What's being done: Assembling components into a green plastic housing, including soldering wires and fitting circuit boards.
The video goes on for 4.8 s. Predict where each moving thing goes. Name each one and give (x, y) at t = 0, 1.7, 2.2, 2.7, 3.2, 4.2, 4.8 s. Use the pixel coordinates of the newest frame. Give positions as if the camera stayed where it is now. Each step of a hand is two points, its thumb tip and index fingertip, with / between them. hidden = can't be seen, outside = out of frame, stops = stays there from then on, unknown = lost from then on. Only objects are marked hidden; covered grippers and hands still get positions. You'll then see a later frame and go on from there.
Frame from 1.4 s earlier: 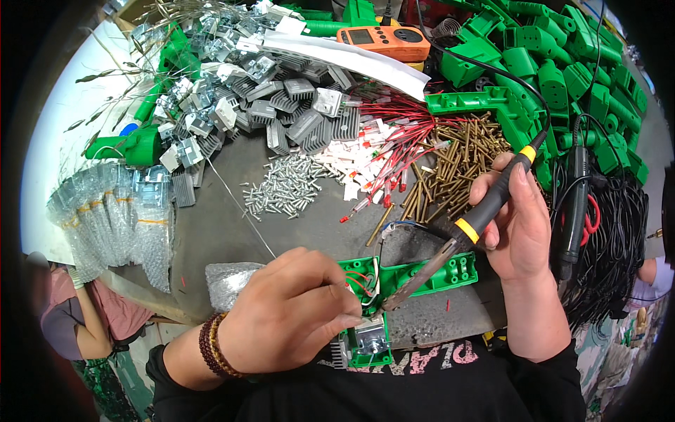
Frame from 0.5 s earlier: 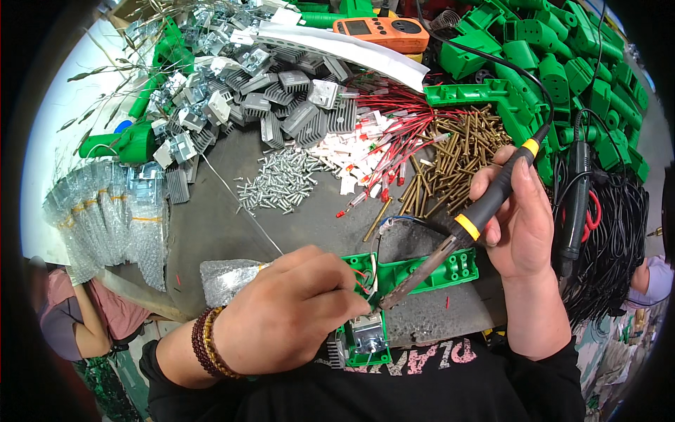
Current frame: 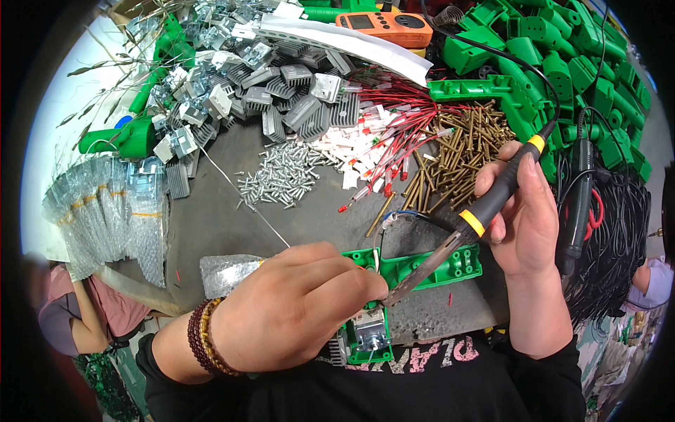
black and yellow soldering iron: (488, 205) (494, 210) (493, 209) (495, 209) (497, 209) (534, 210) (499, 3)
left hand: (357, 316)/(373, 294) (366, 291)/(370, 285) (364, 296)/(368, 289) (364, 295)/(365, 290) (362, 302)/(366, 291) (369, 301)/(367, 296) (368, 295)/(368, 288)

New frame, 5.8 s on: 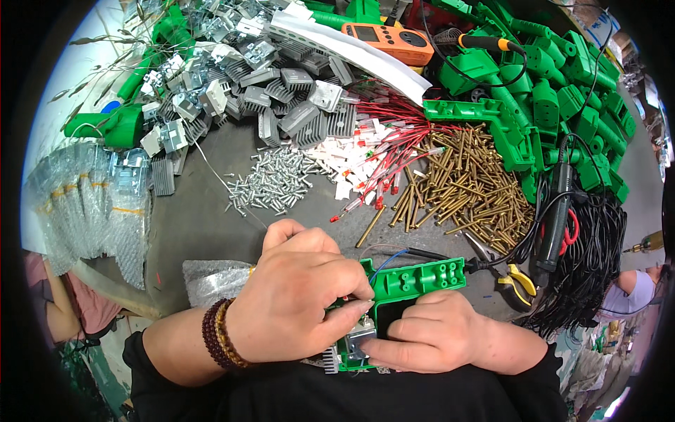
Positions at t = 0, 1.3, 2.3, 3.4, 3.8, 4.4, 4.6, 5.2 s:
green housing half with wiring and bubble-wrapped plate: (369, 290) (373, 290) (364, 290) (352, 288) (337, 296) (347, 291) stops
black power cord with blue and brown leads: (432, 254) (432, 254) (432, 254) (432, 254) (432, 254) (432, 254) (432, 254) (398, 249)
left hand: (356, 309)/(355, 302) (364, 326)/(360, 315) (340, 330)/(339, 325) (353, 372)/(345, 323) (350, 361)/(346, 319) stops
right hand: (388, 352)/(369, 346) (371, 358)/(365, 358) (374, 360)/(369, 355) (371, 352)/(371, 343) (345, 284)/(342, 273) (392, 292)/(383, 261) (477, 268)/(478, 250) (456, 282)/(454, 264)

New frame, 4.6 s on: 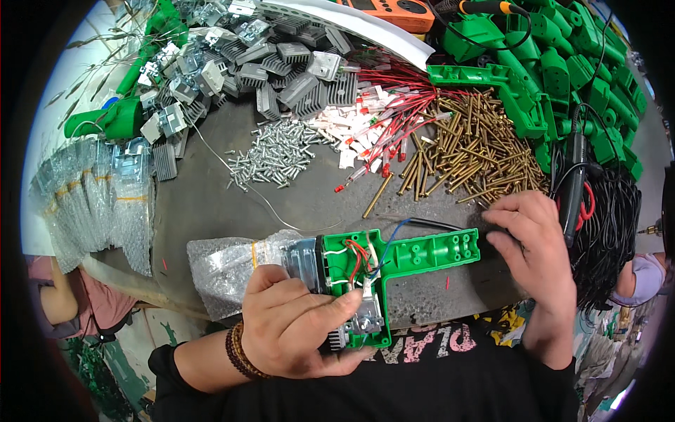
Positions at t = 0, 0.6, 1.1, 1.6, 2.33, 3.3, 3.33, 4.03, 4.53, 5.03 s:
green plastic housing cover: hidden hidden hidden hidden hidden hidden hidden (545, 99) (582, 112) (500, 387)
black power cord with blue and brown leads: (438, 225) (403, 218) (429, 232) (415, 231) (496, 238) (424, 252) stops
left hand: (358, 342)/(358, 296) (360, 336)/(356, 294) (367, 339)/(392, 289) (358, 337)/(381, 284) (364, 338)/(392, 283) (363, 337)/(358, 272) (364, 337)/(360, 271) (364, 341)/(355, 273) (372, 344)/(378, 299) (369, 343)/(366, 307)
right hand: (492, 240)/(492, 220) (471, 255)/(467, 234) (479, 245)/(483, 242) (479, 249)/(477, 237) (397, 266)/(387, 244) (407, 323)/(394, 312) (400, 327)/(389, 316) (536, 100)/(548, 85) (598, 106)/(589, 90) (484, 381)/(465, 355)

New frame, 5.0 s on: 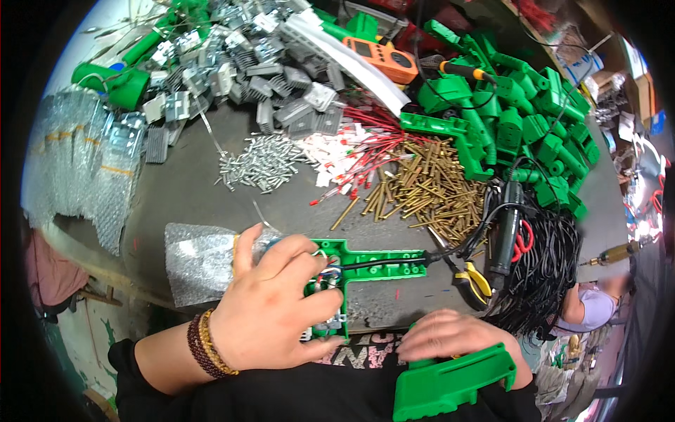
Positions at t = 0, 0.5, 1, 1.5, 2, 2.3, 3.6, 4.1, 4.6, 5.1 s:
green housing half with wiring and bubble-wrapped plate: (330, 268) (330, 269) (335, 267) (334, 265) (334, 269) (333, 271) (295, 315) (301, 321) (294, 300) (295, 292)
green plastic housing cover: (451, 382) (481, 243) (501, 246) (475, 257) (529, 237) (493, 281) (332, 287) (340, 269) (328, 280) (327, 282)
black power cord with blue and brown leads: (382, 262) (380, 261) (385, 264) (382, 263) (452, 254) stops
left hand: (328, 342)/(328, 306) (329, 339)/(346, 286) (331, 331)/(346, 273) (330, 330)/(344, 274) (332, 331)/(344, 275) (332, 329)/(343, 275) (300, 334)/(348, 288) (308, 321)/(330, 294) (324, 251)/(329, 225) (320, 257)/(324, 231)
right hand: (436, 376)/(415, 356) (430, 264)/(429, 248) (437, 258)/(437, 231) (421, 265)/(423, 248) (465, 255)/(454, 238) (444, 291)/(442, 236) (359, 325)/(354, 268) (330, 333)/(313, 334) (338, 359)/(303, 326) (377, 221)/(378, 240)

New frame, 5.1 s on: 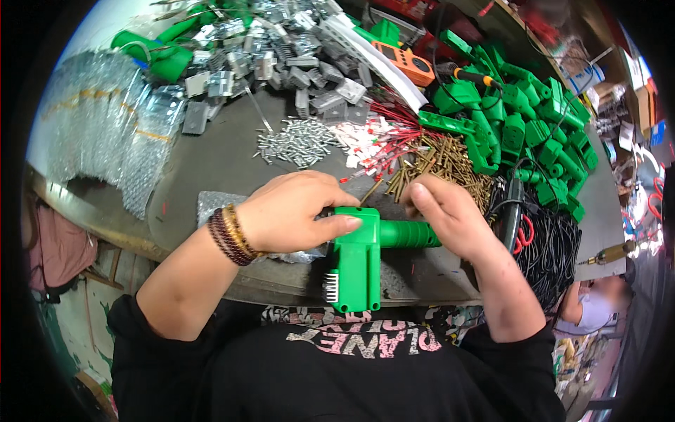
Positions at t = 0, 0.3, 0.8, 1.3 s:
green housing half with wiring and bubble-wrapped plate: (332, 249) (339, 240) (347, 240) (347, 240)
long brass screw: (371, 191) (371, 191) (383, 194) (396, 198)
left hand: (350, 227)/(352, 206) (346, 219)/(352, 206) (367, 195)/(349, 182) (389, 197)/(402, 178)
right hand: (406, 194)/(403, 215) (385, 203)/(396, 219) (433, 186)/(440, 182) (421, 288)/(424, 284)

